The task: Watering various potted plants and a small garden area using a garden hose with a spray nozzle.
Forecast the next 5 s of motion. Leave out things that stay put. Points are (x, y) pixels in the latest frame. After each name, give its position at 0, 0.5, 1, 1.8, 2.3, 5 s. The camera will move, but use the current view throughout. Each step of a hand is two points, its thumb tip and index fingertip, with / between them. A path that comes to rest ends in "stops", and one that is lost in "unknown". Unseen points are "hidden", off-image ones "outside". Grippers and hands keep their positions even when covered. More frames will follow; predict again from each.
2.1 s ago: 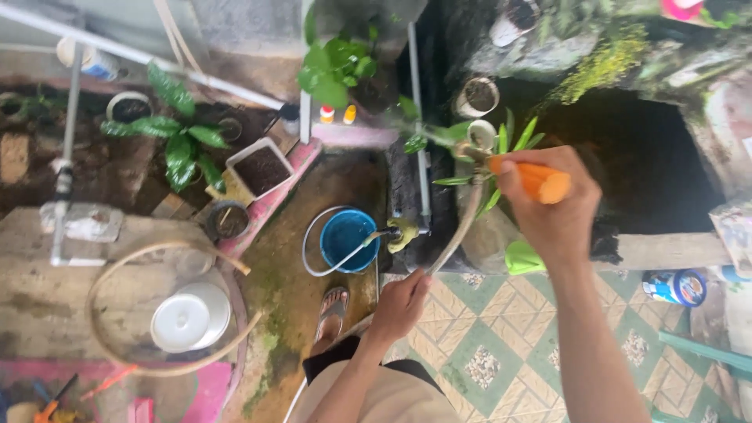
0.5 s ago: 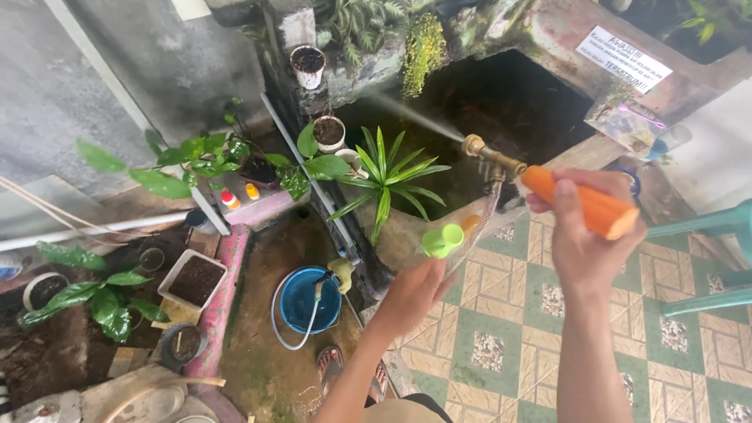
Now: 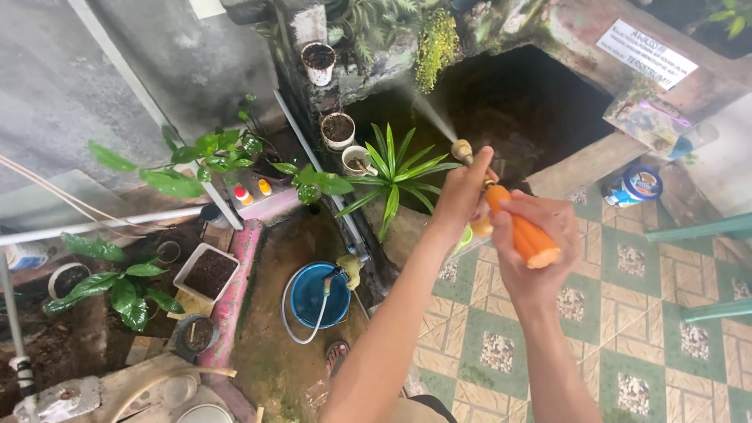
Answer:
orange-handled brass spray nozzle: (501, 202) (501, 200) (527, 223) (489, 279) (429, 299) outside
left hand: (488, 147)/(497, 182) (483, 148)/(491, 179) (506, 168)/(512, 206) (474, 233)/(466, 272) (407, 249)/(419, 282) unknown
right hand: (496, 207)/(503, 204) (496, 204)/(503, 199) (525, 226)/(532, 223) (495, 279)/(495, 273) (429, 308)/(431, 298) outside

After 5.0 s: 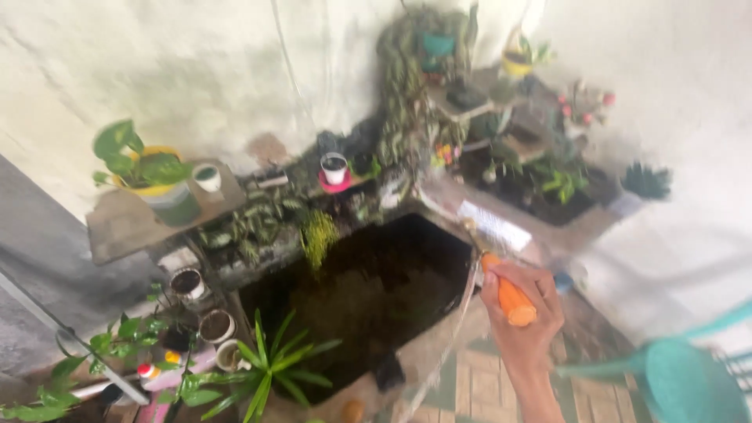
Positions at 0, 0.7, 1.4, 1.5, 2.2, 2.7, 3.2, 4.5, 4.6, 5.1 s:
orange-handled brass spray nozzle: (496, 273) (519, 231) (558, 192) (562, 189) (583, 175) (537, 190) (426, 240) outside outside outside
clear braided garden hose: hidden hidden hidden hidden hidden (467, 362) (419, 395) (610, 392) (648, 381) (691, 338)
right hand: (494, 273)/(496, 268) (512, 236)/(516, 230) (554, 198)/(555, 194) (559, 196)/(560, 193) (582, 178)/(587, 173) (538, 186)/(540, 183) (422, 251)/(427, 243) outside outside outside

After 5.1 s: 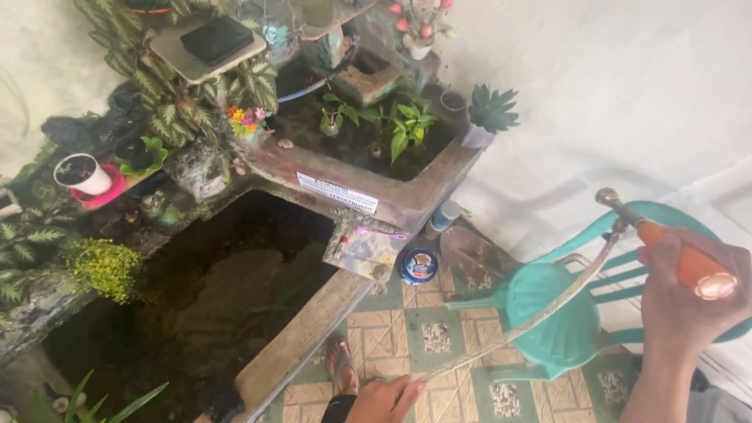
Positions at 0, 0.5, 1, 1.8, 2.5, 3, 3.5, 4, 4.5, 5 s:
orange-handled brass spray nozzle: (656, 237) (638, 149) (532, 66) (427, 120) (383, 149) (203, 295) outside outside outside outside
clear braided garden hose: (484, 350) (474, 275) (444, 232) (409, 251) (390, 272) (377, 396) outside outside outside outside
left hand: (421, 381)/(414, 402) (415, 305)/(406, 327) (396, 278)/(397, 299) (369, 303)/(368, 328) (373, 333)/(379, 361) outside outside outside outside outside
right hand: (672, 237)/(669, 228) (663, 166)/(641, 170) (551, 68)/(558, 62) (440, 122)/(441, 123) (392, 154)/(397, 147) unknown

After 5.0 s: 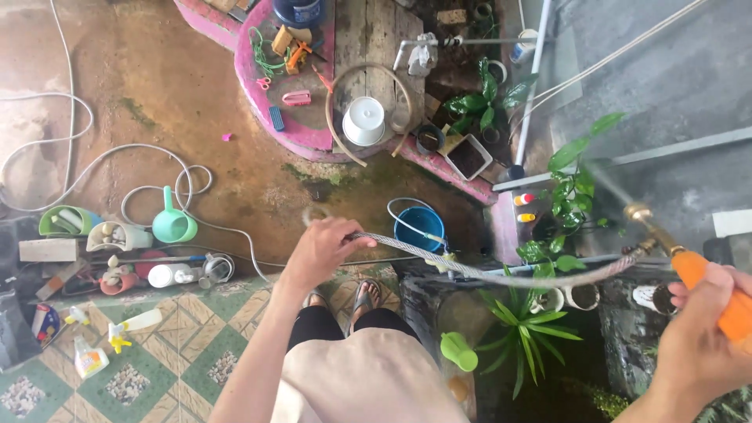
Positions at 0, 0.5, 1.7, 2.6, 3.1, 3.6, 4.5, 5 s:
orange-handled brass spray nozzle: (690, 267) (606, 261) (459, 200) (398, 253) (399, 248) (380, 236) (304, 233) (303, 216)
clear braided garden hose: (432, 257) (388, 261) (359, 251) (337, 256) (322, 230) (332, 219) (310, 190) (314, 182)
left hand: (373, 246)/(357, 242) (327, 254)/(319, 254) (307, 252)/(310, 252) (401, 185)/(414, 207) (408, 197)/(417, 211) (401, 201)/(405, 212) (335, 231)/(328, 238) (331, 216)/(318, 225)
right hand: (724, 271)/(721, 270) (631, 258)/(633, 257) (469, 207)/(479, 206) (382, 265)/(390, 260) (383, 251)/(389, 246) (371, 246)/(376, 233) (344, 216)/(334, 218) (344, 206)/(332, 206)

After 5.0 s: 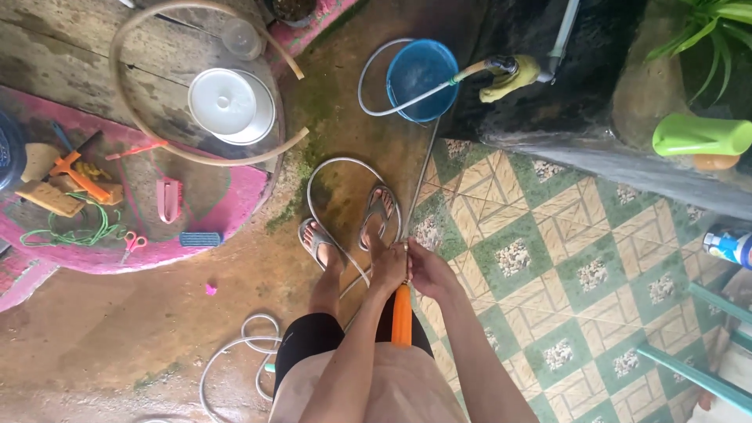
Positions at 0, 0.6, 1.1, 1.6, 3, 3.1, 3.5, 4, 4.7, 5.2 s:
orange-handled brass spray nozzle: (403, 296) (433, 286) (446, 285) (450, 285) (445, 283) (445, 283) (446, 280) (445, 281) (440, 282) (438, 281)
clear braided garden hose: (348, 258) (359, 266) (370, 263) stops
left hand: (402, 243)/(413, 269) (422, 235)/(435, 247) (439, 230)/(449, 265) (441, 231)/(452, 265) (435, 231)/(447, 265) (435, 231)/(447, 265) (435, 229)/(448, 262) (434, 229)/(446, 261) stops
right hand: (407, 231)/(405, 252) (440, 291)/(419, 299) (458, 298)/(439, 295) (444, 297)/(455, 295) (451, 294)/(439, 297) (449, 293)/(436, 298) (447, 292)/(439, 306) (445, 293)/(437, 298) (452, 288)/(431, 296) (450, 288)/(428, 294)

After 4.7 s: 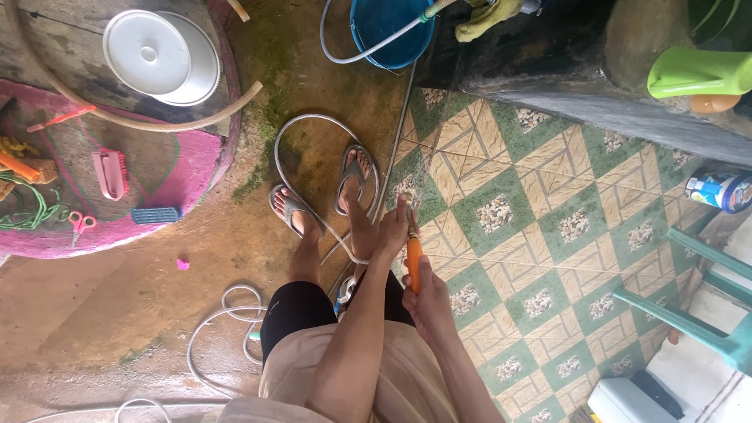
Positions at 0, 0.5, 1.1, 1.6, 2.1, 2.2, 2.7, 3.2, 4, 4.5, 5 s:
left hand: (407, 194)/(423, 229) (402, 193)/(419, 226) (399, 193)/(417, 225) (399, 191)/(417, 224) (400, 191)/(418, 223) (401, 191)/(419, 224) (408, 196)/(408, 203) (415, 200)/(386, 184) (398, 195)/(400, 204) (393, 195)/(391, 193) (386, 194)/(376, 184)

